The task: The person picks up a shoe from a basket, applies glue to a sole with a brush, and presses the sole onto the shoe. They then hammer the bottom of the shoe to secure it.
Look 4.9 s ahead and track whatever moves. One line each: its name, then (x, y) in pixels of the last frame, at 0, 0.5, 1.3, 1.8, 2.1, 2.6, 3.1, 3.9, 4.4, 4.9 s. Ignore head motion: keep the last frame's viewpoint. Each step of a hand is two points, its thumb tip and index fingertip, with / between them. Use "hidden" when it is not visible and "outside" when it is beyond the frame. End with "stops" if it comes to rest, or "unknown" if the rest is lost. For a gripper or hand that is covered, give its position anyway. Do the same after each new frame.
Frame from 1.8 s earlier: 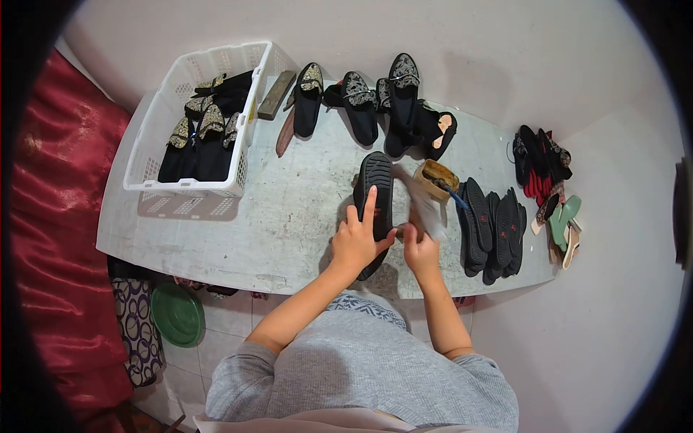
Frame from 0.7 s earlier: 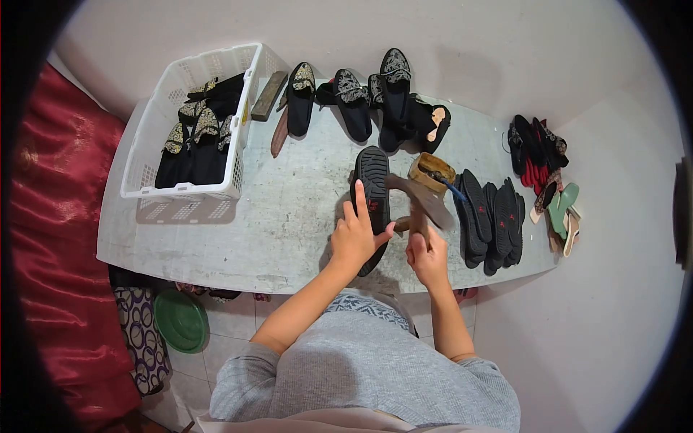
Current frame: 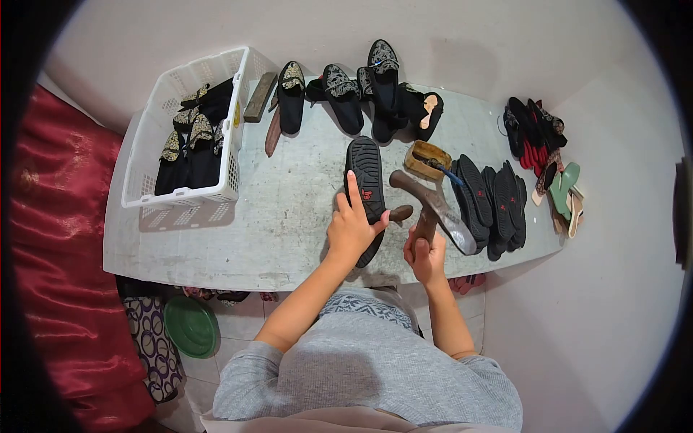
cobbler's hammer with wooden handle: (428, 222) (403, 205) (402, 228) (406, 237) (396, 259) (397, 279) (391, 271) (388, 200) (401, 163) (406, 168)
left hand: (387, 214)/(348, 173) (367, 220)/(329, 194) (365, 221)/(364, 225) (363, 221)/(367, 228) (362, 221)/(361, 225) (362, 223)/(362, 229) (364, 222)/(359, 226) (362, 224)/(358, 230) stops
right hand: (413, 235)/(406, 235) (399, 222)/(402, 219) (391, 241)/(398, 231) (404, 256)/(408, 249) (394, 274)/(400, 271) (388, 293)/(391, 282) (386, 289)/(393, 283) (383, 216)/(390, 212) (383, 178)/(387, 174) (393, 192)/(393, 200)

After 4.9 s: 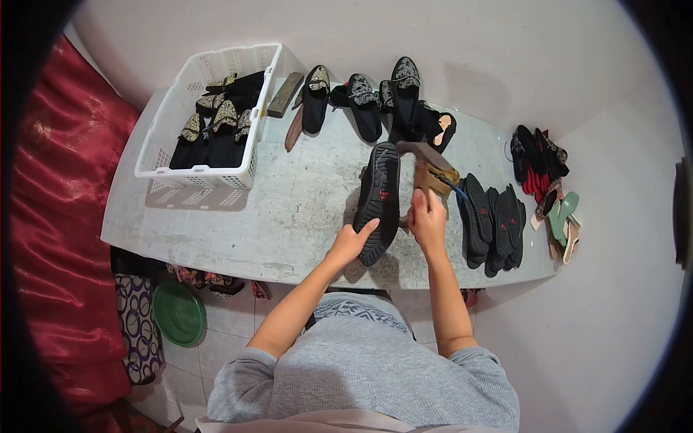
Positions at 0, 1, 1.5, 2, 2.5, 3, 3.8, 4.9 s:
cobbler's hammer with wooden handle: (422, 173) (400, 170) (415, 203) (398, 215) (399, 207) (388, 234) (405, 232) (405, 172)
left hand: (375, 220)/(368, 233) (376, 219)/(367, 231) (376, 219)/(363, 234) (377, 220)/(367, 233) (372, 227)/(373, 242) (371, 231)/(360, 245) stops
right hand: (409, 194)/(407, 203) (393, 194)/(398, 194) (399, 218)/(399, 214) (393, 237)/(396, 234) (396, 225)/(405, 226) (389, 247)/(396, 238) (390, 243)/(399, 228) (394, 183)/(405, 179)

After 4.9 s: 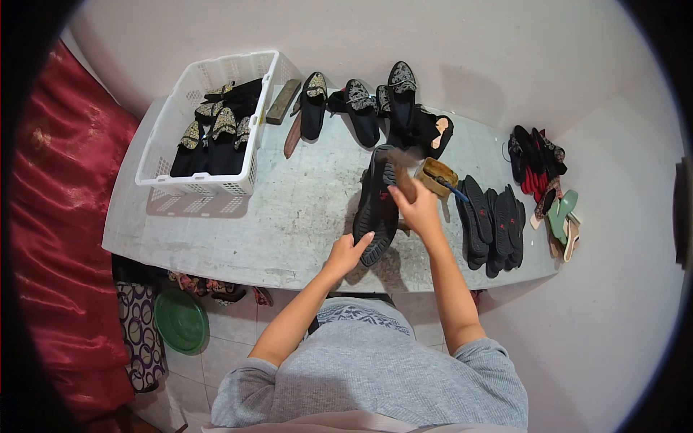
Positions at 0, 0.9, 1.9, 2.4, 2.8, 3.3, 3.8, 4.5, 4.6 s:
cobbler's hammer with wooden handle: (403, 175) (388, 222) (395, 233) (413, 225) (409, 214) (423, 186) (416, 213) (415, 253) (414, 263)
right hand: (393, 187)/(403, 182) (386, 235)/(391, 230) (395, 248)/(403, 245) (399, 237)/(403, 228) (401, 228)/(404, 228) (412, 192)/(412, 189) (408, 228)/(408, 224) (402, 269)/(398, 270) (403, 276)/(402, 270)

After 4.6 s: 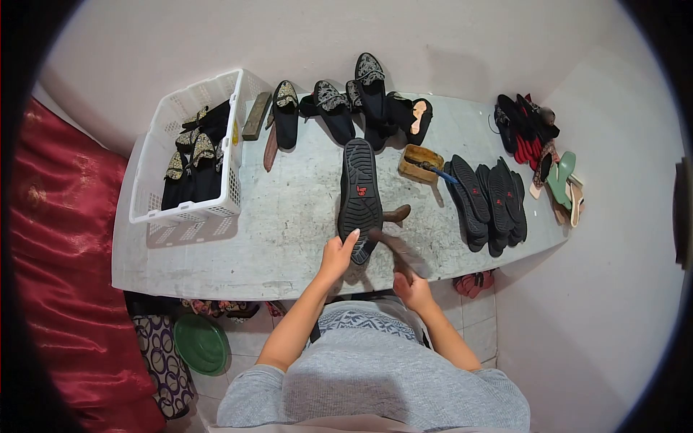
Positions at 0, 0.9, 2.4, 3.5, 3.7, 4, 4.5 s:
cobbler's hammer with wooden handle: (402, 258) (399, 263) (382, 218) (375, 177) (406, 197) (396, 231) (375, 235)
right hand: (391, 272)/(391, 266) (385, 277)/(389, 269) (377, 229)/(384, 218) (376, 190)/(381, 190) (390, 210)/(392, 203) (387, 239)/(390, 228) (376, 251)/(379, 245)

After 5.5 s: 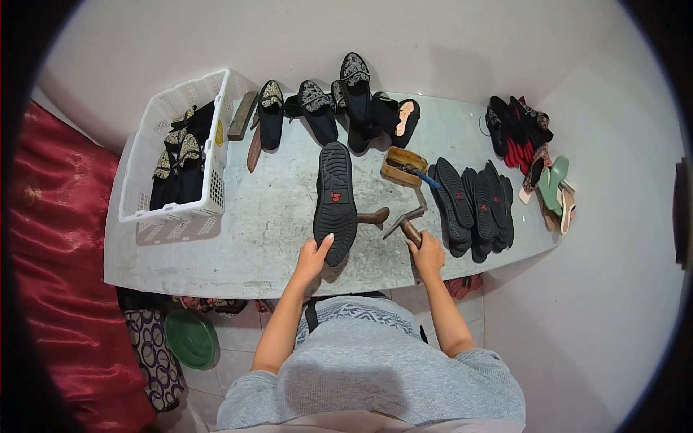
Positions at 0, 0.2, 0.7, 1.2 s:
cobbler's hammer with wooden handle: (412, 229) (416, 227) (418, 249) (418, 249)
left hand: (330, 235)/(333, 243) (329, 236)/(334, 244) (340, 249)/(318, 234) (343, 246)/(327, 230)
right hand: (410, 243)/(422, 236) (403, 221)/(416, 212) (327, 148)/(331, 140) (331, 134)/(327, 145)

